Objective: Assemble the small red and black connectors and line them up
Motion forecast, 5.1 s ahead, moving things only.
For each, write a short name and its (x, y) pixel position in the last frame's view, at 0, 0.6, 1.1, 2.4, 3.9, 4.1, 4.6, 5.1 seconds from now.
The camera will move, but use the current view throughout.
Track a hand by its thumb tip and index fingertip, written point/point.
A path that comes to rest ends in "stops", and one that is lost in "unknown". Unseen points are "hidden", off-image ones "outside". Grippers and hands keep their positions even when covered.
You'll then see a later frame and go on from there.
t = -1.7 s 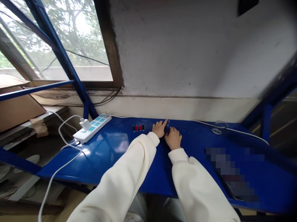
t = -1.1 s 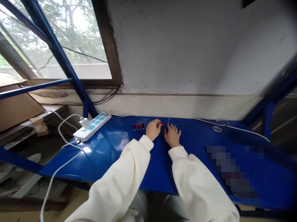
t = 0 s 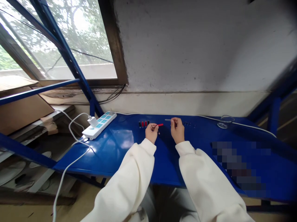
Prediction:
red connector: (160, 125) (158, 125) (159, 125) (153, 121) (151, 123) stops
clear plastic connector sleeve: (168, 120) (165, 123) (165, 123) hidden (152, 120) stops
left hand: (158, 126)/(157, 126) (156, 125)/(155, 125) (157, 125)/(156, 125) (153, 118)/(154, 118) (159, 130)/(160, 132) stops
right hand: (173, 121)/(172, 119) (170, 121)/(169, 123) (171, 122)/(170, 123) (167, 126)/(163, 123) (166, 127)/(162, 126) stops

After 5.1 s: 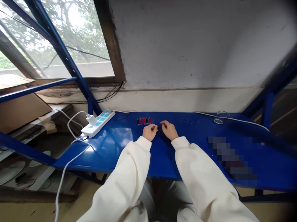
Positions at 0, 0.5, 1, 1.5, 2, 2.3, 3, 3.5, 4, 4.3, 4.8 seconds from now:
red connector: (149, 120) (149, 120) (149, 120) (154, 121) (160, 123) (160, 123) (156, 122) (156, 124) (156, 125) (163, 121) (168, 117)
clear plastic connector sleeve: (149, 117) (149, 117) hidden hidden hidden hidden (163, 118) (158, 123) (159, 125) hidden hidden
left hand: (157, 126)/(158, 129) (156, 126)/(157, 129) (151, 123)/(147, 115) (151, 121)/(153, 120) (159, 123)/(159, 122) (158, 122)/(158, 124) (153, 119)/(154, 125) (156, 120)/(156, 125) (155, 121)/(156, 123) (156, 124)/(158, 125) (158, 126)/(160, 127)
right hand: (163, 125)/(160, 123) (163, 125)/(160, 123) (163, 125)/(160, 124) (163, 125)/(159, 124) (164, 121)/(164, 127) (164, 121)/(164, 128) (169, 118)/(166, 124) (157, 127)/(157, 128) (157, 128)/(158, 129) (162, 123)/(163, 124) (167, 119)/(168, 119)

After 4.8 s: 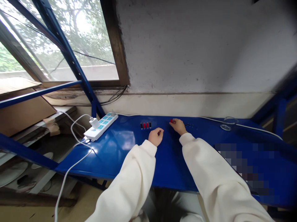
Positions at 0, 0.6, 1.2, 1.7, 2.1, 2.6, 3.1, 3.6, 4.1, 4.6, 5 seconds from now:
black connector: (150, 125) (150, 125) (153, 125) (156, 126) (158, 127) (161, 127) (161, 127) (162, 127) (161, 125) (162, 128) (155, 127)
left hand: (162, 131)/(164, 132) (162, 131)/(164, 132) (156, 130)/(150, 120) (154, 129)/(150, 120) (157, 127)/(158, 125) (163, 128)/(162, 126) (163, 127)/(162, 127) (160, 126)/(161, 132) (159, 125)/(160, 126) (161, 126)/(161, 130) (153, 123)/(155, 128)
right hand: (171, 123)/(171, 124) (172, 124)/(172, 124) (171, 125)/(172, 124) (169, 129)/(170, 129) (168, 127)/(168, 131) (170, 125)/(170, 133) (170, 125)/(171, 132) (169, 126)/(170, 133) (167, 126)/(167, 126) (169, 126)/(170, 134) (170, 125)/(169, 131)

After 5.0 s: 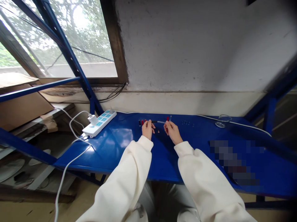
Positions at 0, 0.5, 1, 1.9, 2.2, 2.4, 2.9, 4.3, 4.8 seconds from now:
black connector: (153, 123) (156, 127) (158, 128) (167, 124) (170, 121) stops
red connector: (145, 121) (145, 121) (145, 121) (145, 121) (145, 121) (145, 121) (145, 121) (154, 123) (161, 124)
clear plastic connector sleeve: (161, 122) (158, 122) (161, 123) (170, 122) (172, 120) stops
clear plastic connector sleeve: hidden hidden hidden hidden hidden hidden hidden (157, 123) (165, 124)
left hand: (151, 120)/(152, 125) (159, 123)/(158, 126) (159, 123)/(159, 124) (157, 125)/(158, 125) (159, 126)/(160, 126) (160, 127)/(161, 128) (160, 128)/(162, 129) (151, 123)/(152, 122) (159, 124)/(158, 123)
right hand: (167, 122)/(166, 127) (161, 126)/(160, 127) (160, 128)/(160, 131) (166, 126)/(167, 128) (169, 123)/(170, 124) (168, 123)/(169, 124) (169, 124)/(169, 124) (168, 124)/(169, 127) (167, 122)/(165, 129)

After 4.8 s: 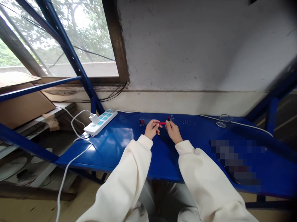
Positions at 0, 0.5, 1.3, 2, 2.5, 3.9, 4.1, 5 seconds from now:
red connector: (161, 123) (161, 122) (155, 121) (159, 124) (159, 124) (168, 122) stops
red connector: (143, 122) (143, 122) (143, 122) (143, 122) (143, 122) (143, 122) (143, 122) (160, 127)
clear plastic connector sleeve: (166, 123) (166, 123) (160, 125) (172, 122) stops
left hand: (160, 123)/(159, 123) (159, 122)/(158, 120) (157, 120)/(156, 122) (162, 125)/(161, 125) (162, 125)/(161, 125) (165, 125)/(163, 119) (155, 124)/(152, 115) (158, 124)/(159, 124)
right hand: (168, 122)/(166, 128) (168, 121)/(167, 127) (163, 127)/(162, 126) (172, 126)/(173, 127) (172, 126)/(172, 126) (171, 128)/(173, 130) (170, 128)/(172, 130) (165, 125)/(166, 130)

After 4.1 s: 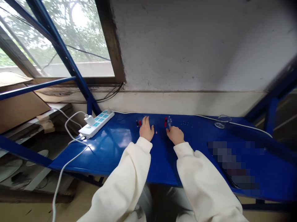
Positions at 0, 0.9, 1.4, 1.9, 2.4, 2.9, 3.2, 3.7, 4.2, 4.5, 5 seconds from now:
red connector: (140, 123) (157, 128) (158, 126) (156, 125) (149, 122) (162, 127) (165, 125) stops
black connector: (137, 124) (137, 124) (137, 124) (137, 124) (137, 124) (137, 124) (137, 124) (137, 124) (140, 127) (141, 128) (150, 131)
clear plastic connector sleeve: hidden (161, 128) (161, 126) (159, 126) (159, 124) (171, 127) stops
left hand: (152, 126)/(149, 116) (156, 126)/(156, 125) (157, 124)/(157, 123) (154, 122)/(153, 123) (152, 122)/(151, 124) (164, 128)/(163, 129) (165, 128)/(164, 128) (165, 128)/(163, 128) (149, 127)/(149, 122) (141, 129)/(143, 125) (152, 128)/(153, 127)
right hand: (168, 129)/(170, 132) (163, 126)/(164, 131) (163, 124)/(162, 129) (161, 126)/(160, 124) (163, 127)/(162, 126) (171, 131)/(172, 130) (171, 130)/(172, 129) (170, 129)/(172, 129) (170, 129)/(172, 129) (171, 129)/(173, 130) (161, 132)/(160, 128)

